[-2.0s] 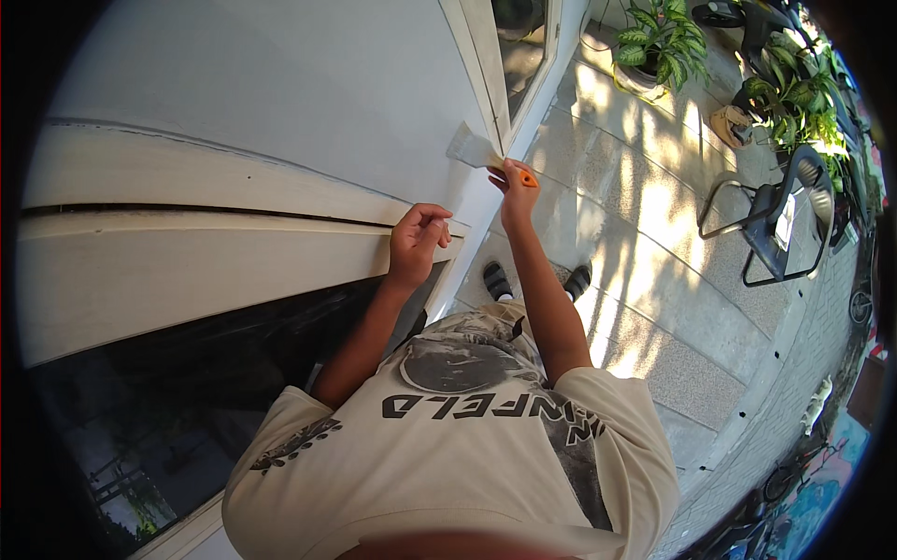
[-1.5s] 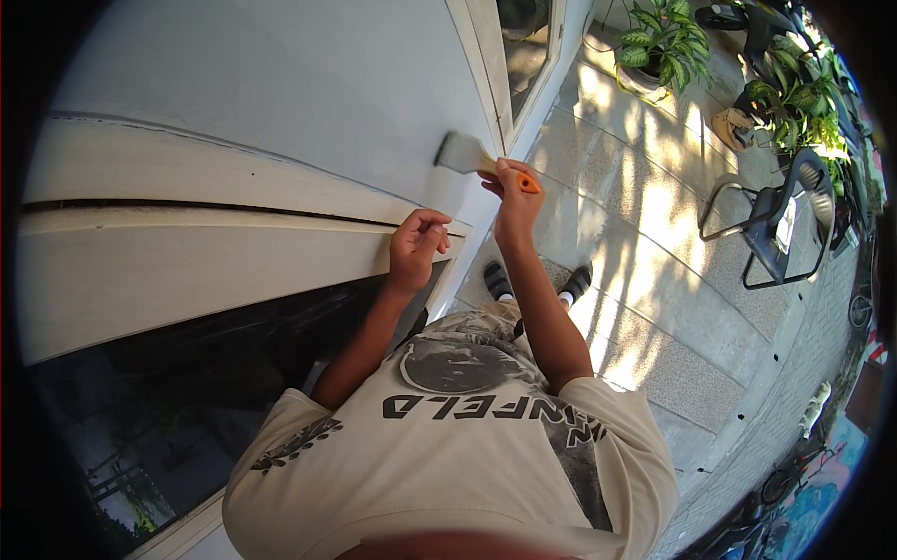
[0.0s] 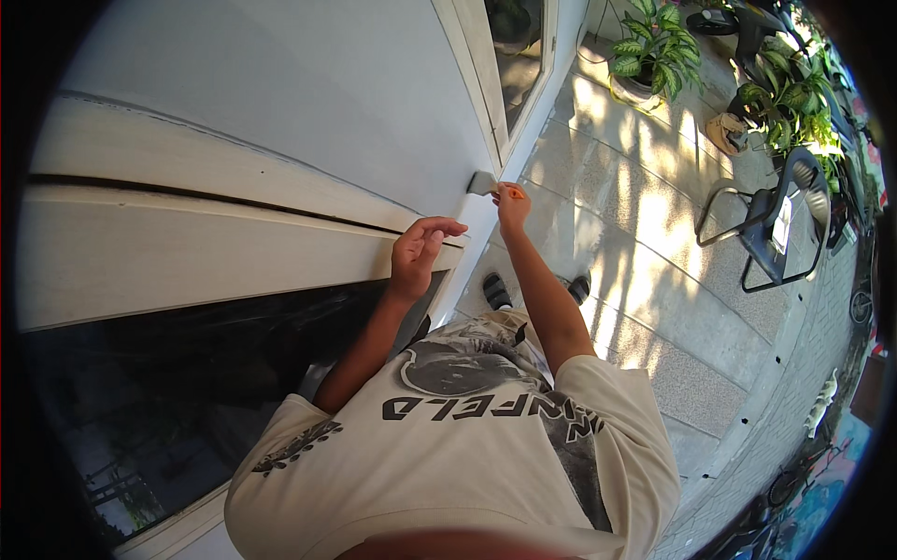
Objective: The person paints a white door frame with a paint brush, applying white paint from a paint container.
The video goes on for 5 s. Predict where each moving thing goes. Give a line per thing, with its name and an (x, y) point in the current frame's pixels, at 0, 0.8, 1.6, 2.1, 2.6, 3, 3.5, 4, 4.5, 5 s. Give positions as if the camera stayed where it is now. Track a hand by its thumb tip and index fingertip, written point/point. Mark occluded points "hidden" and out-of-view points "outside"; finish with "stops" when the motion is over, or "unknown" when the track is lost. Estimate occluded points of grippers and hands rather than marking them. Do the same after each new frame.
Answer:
paint brush with orange handle: (495, 188) (611, 143) (766, 305) (788, 310) (805, 283) (824, 286) (835, 263) (836, 229) (831, 197) (816, 218)
left hand: (440, 234)/(452, 221) (525, 218)/(538, 215) (732, 293)/(739, 292) (765, 327)/(784, 318) (794, 293)/(806, 291) (814, 302)/(823, 299) (826, 280)/(830, 280) (832, 250)/(832, 253) (834, 229)/(833, 221) (791, 214)/(788, 206)
right hand: (502, 183)/(500, 185) (652, 167)/(643, 161) (769, 330)/(768, 322) (784, 332)/(784, 325) (803, 306)/(803, 299) (823, 312)/(822, 305) (838, 284)/(836, 277) (840, 250)/(838, 243) (838, 211)/(834, 205) (820, 222)/(818, 221)

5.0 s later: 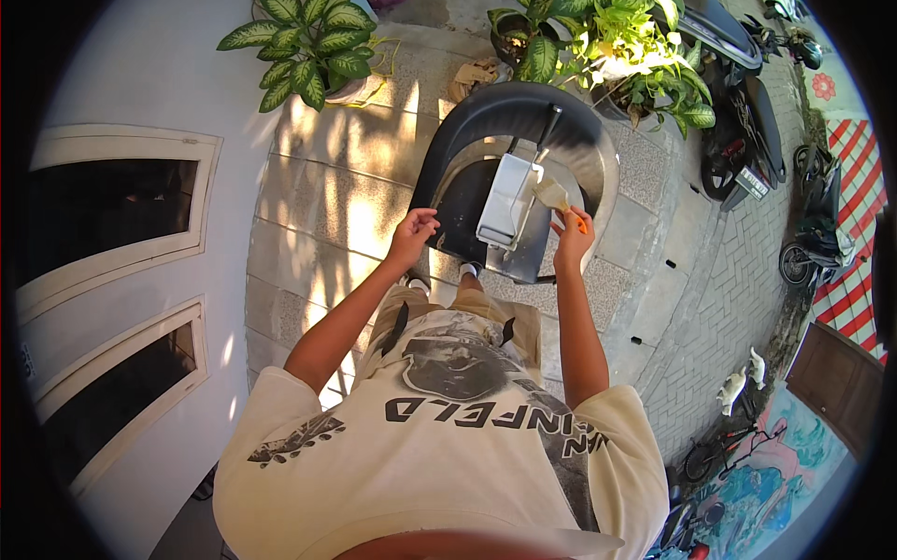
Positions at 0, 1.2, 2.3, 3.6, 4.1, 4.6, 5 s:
paint brush with orange handle: (561, 203) (536, 184) (537, 184) (520, 215) (518, 209) (522, 206) (556, 209)
left hand: (435, 225)/(436, 211) (442, 215)/(411, 176) stops
right hand: (569, 211)/(571, 207) (533, 187)/(534, 185) (534, 188)/(535, 187) (521, 224)/(518, 217) (521, 218)/(518, 211) (523, 213)/(523, 208) (572, 220)/(570, 216)

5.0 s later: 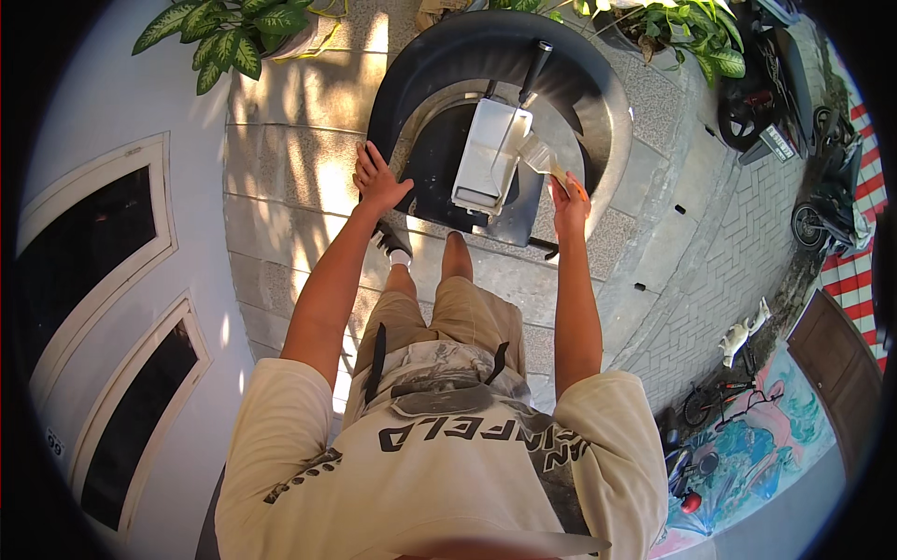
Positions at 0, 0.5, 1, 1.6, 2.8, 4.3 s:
paint brush with orange handle: (548, 165) (526, 164) (350, 201) (222, 331) (200, 399) (195, 441)
left hand: (410, 181)/(368, 142) (394, 205)/(386, 182) (339, 316)/(332, 293) (282, 415)/(267, 406) (264, 448)/(255, 446) (244, 465)/(239, 464)
right hand: (568, 180)/(565, 172) (562, 185)/(551, 173) (396, 204)/(376, 202) (237, 323)/(229, 327) (198, 394)/(196, 393) (188, 436)/(185, 435)

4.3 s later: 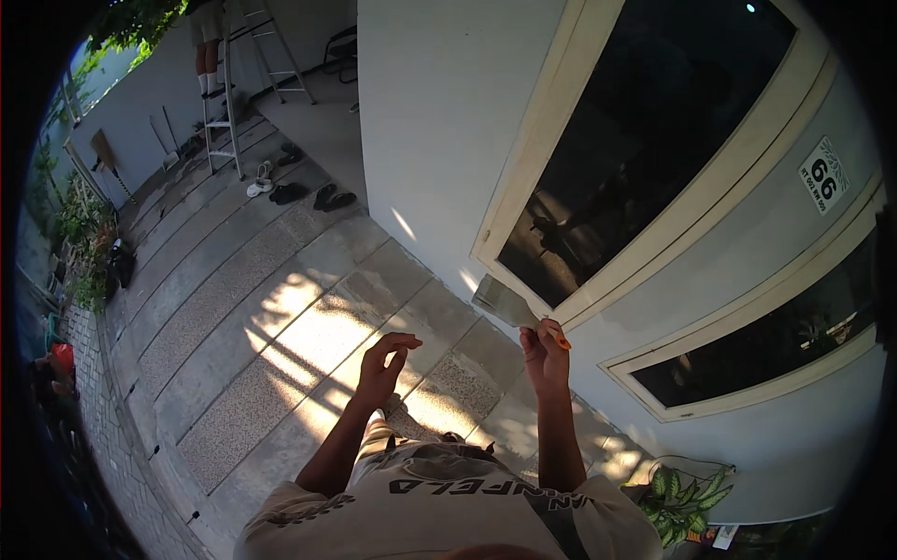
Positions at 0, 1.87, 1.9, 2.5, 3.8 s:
paint brush with orange handle: (519, 314) (487, 163) (487, 162) (477, 159) (558, 36)
left hand: (404, 349)/(414, 340) (414, 144)/(421, 142) (413, 143)/(420, 141) (409, 139)/(416, 137) (424, 110)/(429, 111)
right hand: (543, 330)/(546, 322) (498, 173)/(499, 172) (496, 173)/(496, 173) (482, 173)/(483, 173) (556, 39)/(567, 37)

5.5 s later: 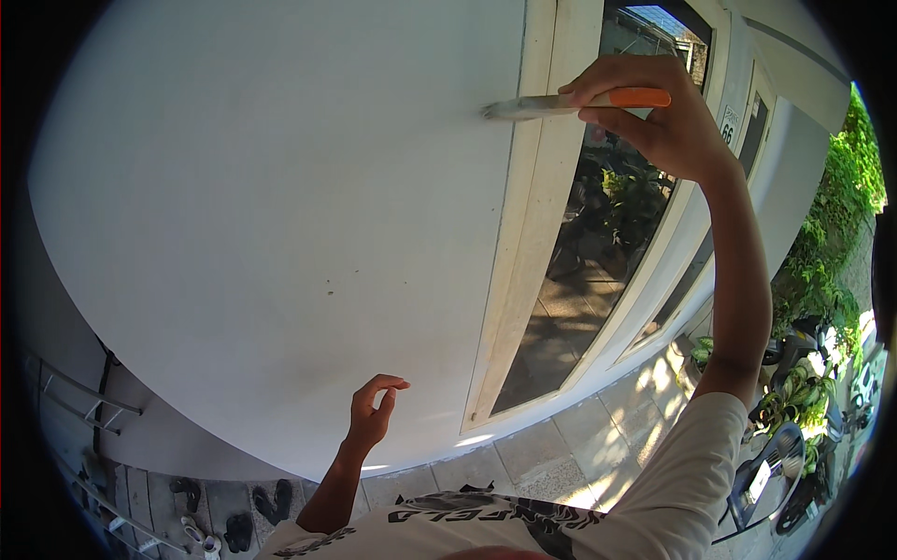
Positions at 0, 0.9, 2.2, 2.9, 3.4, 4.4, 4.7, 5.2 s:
paint brush with orange handle: (568, 104) hidden (544, 116) (536, 109) (540, 66) outside (530, 120) (535, 123)
right hand: (584, 96)/(574, 91) outside (560, 106)/(552, 101) (557, 124)/(544, 121) outside (566, 0)/outside (550, 124)/(541, 121) outside

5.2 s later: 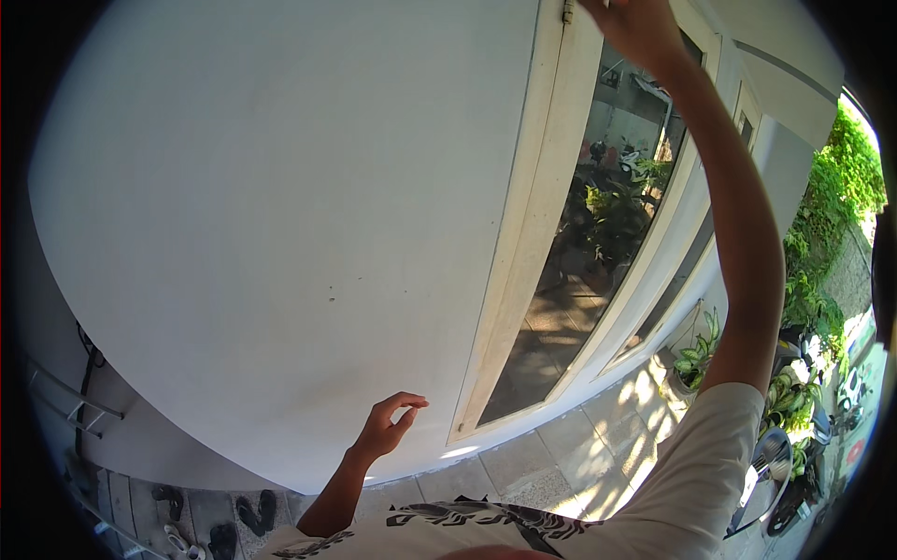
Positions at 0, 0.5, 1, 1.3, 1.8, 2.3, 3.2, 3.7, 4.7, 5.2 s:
paint brush with orange handle: (531, 145) (536, 148) (540, 151) (540, 17) (548, 69) hidden hidden (502, 242) (530, 170) (537, 39)
right hand: outside outside (560, 168)/(551, 164) (578, 8)/outside (567, 75)/(556, 65) outside outside (525, 270)/(518, 268) (547, 179)/(540, 177) (549, 52)/(546, 53)

